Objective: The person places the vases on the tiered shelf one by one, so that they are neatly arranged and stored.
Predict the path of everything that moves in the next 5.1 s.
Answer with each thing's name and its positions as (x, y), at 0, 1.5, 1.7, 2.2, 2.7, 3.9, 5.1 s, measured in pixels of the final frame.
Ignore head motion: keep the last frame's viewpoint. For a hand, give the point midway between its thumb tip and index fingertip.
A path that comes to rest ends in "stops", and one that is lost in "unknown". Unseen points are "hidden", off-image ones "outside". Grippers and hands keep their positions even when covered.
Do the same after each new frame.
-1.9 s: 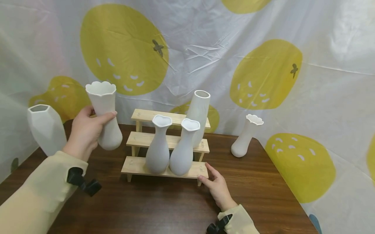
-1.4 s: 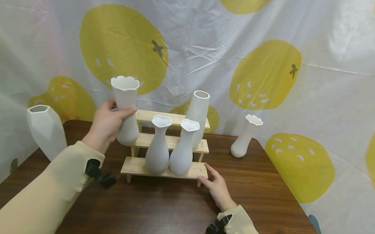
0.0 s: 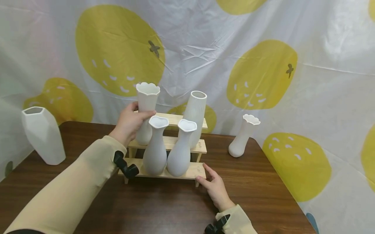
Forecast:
left hand: (154, 108) (147, 113) (140, 115) (119, 123) (96, 133) (54, 135) (60, 134)

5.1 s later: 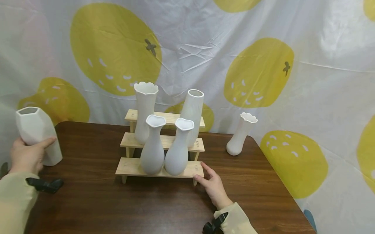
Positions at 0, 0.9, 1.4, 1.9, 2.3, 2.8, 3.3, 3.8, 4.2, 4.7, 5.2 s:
white faceted vase: (40, 136) (42, 135) (58, 122) (79, 106) (97, 90) (116, 82) (131, 84) (137, 86) (140, 86) stops
left hand: (56, 135) (56, 134) (70, 122) (92, 106) (108, 91) (124, 83) (138, 84) (141, 87) stops

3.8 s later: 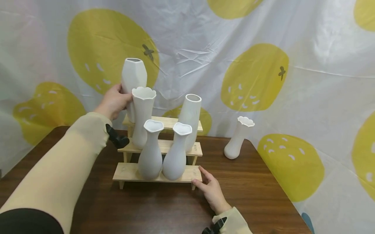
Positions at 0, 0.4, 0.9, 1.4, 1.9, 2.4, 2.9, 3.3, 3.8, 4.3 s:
left hand: (139, 91) (141, 91) (140, 91) (141, 91) (126, 99) (114, 120) (116, 146) (122, 162) (126, 167) (126, 167)
right hand: (197, 169) (197, 169) (197, 169) (197, 169) (197, 169) (197, 169) (197, 169) (197, 169) (202, 167) (220, 158)

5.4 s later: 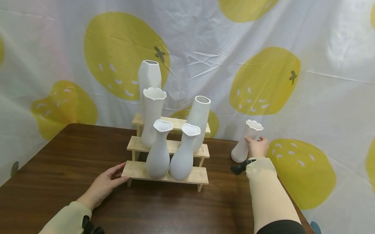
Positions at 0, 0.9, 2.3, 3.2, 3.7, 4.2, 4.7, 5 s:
white vase with scalloped rim: (246, 141) (246, 141) (242, 134) (239, 118) (233, 107) (225, 102) (215, 100) (210, 99)
right hand: (252, 136) (245, 136) (241, 128) (239, 112) (233, 102) (224, 98) (213, 97) (208, 96)

